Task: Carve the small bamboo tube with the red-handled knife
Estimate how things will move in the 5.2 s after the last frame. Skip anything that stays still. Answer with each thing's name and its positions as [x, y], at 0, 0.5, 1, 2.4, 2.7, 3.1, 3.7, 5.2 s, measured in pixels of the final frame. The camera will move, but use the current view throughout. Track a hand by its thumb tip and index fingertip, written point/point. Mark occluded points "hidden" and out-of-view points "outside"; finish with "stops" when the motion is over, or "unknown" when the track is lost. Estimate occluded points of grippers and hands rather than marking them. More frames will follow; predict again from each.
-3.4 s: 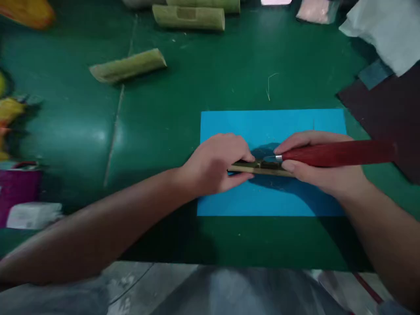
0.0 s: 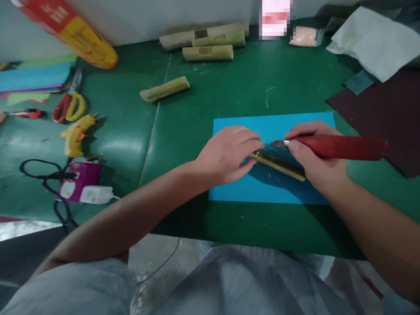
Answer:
red-handled carving knife: [328, 146] [353, 137] [325, 130] [342, 118] [389, 113] [333, 133] [313, 147] [316, 152]
small dark green bamboo tube: [270, 161] [271, 156] [286, 172] [275, 139] [270, 150] [272, 160] [269, 162] [270, 163]
left hand: [256, 159]/[262, 150] [250, 150]/[259, 147] [270, 153]/[281, 155] [262, 163]/[263, 152] [254, 157]/[258, 147] [247, 155]/[261, 151] [248, 160]/[264, 151] [258, 163]/[264, 156]
right hand: [284, 141]/[285, 141] [307, 123]/[309, 127] [289, 126]/[296, 112] [309, 114]/[322, 101] [382, 87]/[351, 91] [288, 133]/[289, 133] [272, 151]/[277, 148] [271, 154]/[273, 156]

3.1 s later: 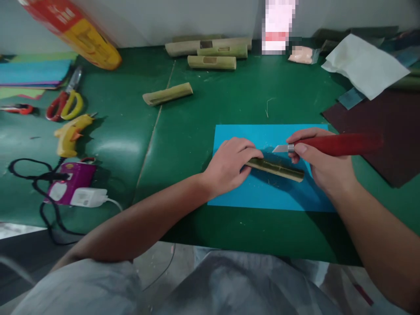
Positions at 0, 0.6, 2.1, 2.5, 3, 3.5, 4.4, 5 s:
red-handled carving knife: [328, 145] [310, 156] [313, 162] [319, 160] [324, 162] [320, 162] [313, 160] [325, 162]
left hand: [247, 161]/[260, 157] [248, 166]/[263, 158] [257, 169]/[263, 163] stops
right hand: [288, 143]/[288, 142] [272, 158]/[276, 156] [271, 161]/[272, 164] [275, 158]/[284, 165] [281, 157]/[289, 168] unknown

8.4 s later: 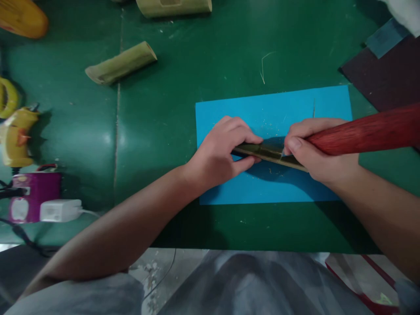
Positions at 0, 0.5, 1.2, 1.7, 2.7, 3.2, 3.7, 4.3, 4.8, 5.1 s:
red-handled carving knife: [348, 137] [352, 144] [350, 138] [356, 139] [354, 143] [362, 139] [356, 138] [360, 140] [376, 132] [394, 126]
right hand: [279, 142]/[286, 154] [280, 140]/[283, 154] [276, 137]/[288, 154] [280, 130]/[288, 146] [276, 137]/[285, 151] [283, 133]/[292, 151] [272, 138]/[285, 151] [284, 129]/[287, 143] [304, 118]/[299, 135] [348, 96]/[319, 116]

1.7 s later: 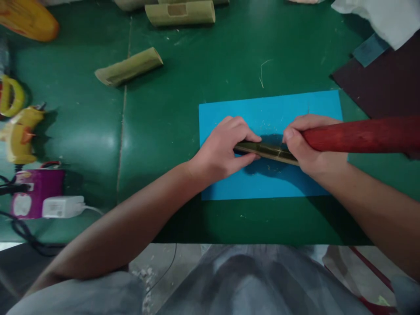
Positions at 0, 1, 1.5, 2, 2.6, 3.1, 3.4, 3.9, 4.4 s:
red-handled carving knife: [345, 136] [343, 140] [349, 136] [344, 135] [348, 138] [360, 130] [375, 124] [347, 127] [389, 123]
small dark green bamboo tube: [270, 152] [270, 152] [271, 151] [270, 152] [271, 152] [272, 154] [269, 146] [271, 143] [262, 121]
left hand: [258, 152]/[259, 145] [257, 152]/[259, 145] [257, 152]/[259, 145] [257, 153]/[259, 145] [257, 152]/[259, 144] [260, 154]/[261, 144] [259, 149]/[259, 138] [258, 150]/[258, 138] [253, 133]/[249, 124]
right hand: [278, 129]/[285, 144] [274, 135]/[283, 149] [280, 131]/[288, 149] [271, 136]/[282, 149] [281, 128]/[284, 142] [299, 118]/[295, 134] [335, 99]/[312, 117] [302, 106]/[305, 96] [344, 90]/[358, 67]

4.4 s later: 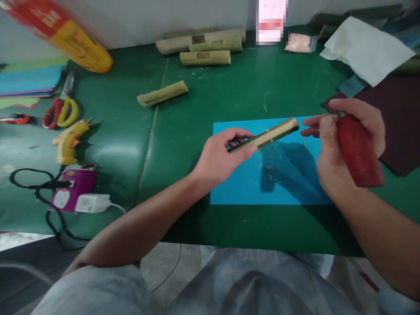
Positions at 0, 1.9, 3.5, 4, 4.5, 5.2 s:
red-handled carving knife: [354, 144] [238, 130] [220, 108] [215, 136] [219, 155] [218, 163]
small dark green bamboo tube: [264, 138] [264, 165] [260, 159] [257, 165] stops
left hand: [256, 147]/[252, 140] [233, 134]/[231, 115] [222, 112]/[220, 98] [220, 127]/[229, 103] [248, 142]/[248, 138] [254, 152]/[247, 167]
right hand: [322, 119]/[329, 106] [260, 168]/[286, 112] [269, 163]/[262, 157] [265, 168]/[256, 160] [259, 171]/[255, 162] [257, 169]/[257, 163]

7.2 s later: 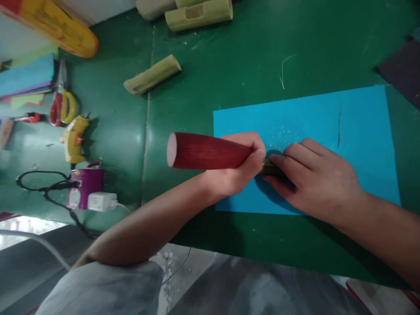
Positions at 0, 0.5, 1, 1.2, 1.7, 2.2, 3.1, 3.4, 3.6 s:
red-handled carving knife: [217, 153] [216, 160] [220, 155] [218, 162] [213, 156] [218, 155] [216, 160] [212, 157] [209, 154]
left hand: [263, 151]/[253, 168] [263, 158]/[250, 173] [263, 153]/[254, 168] [269, 164]/[253, 177] [265, 161]/[249, 178] [264, 152]/[255, 167] [274, 158]/[248, 156] unknown

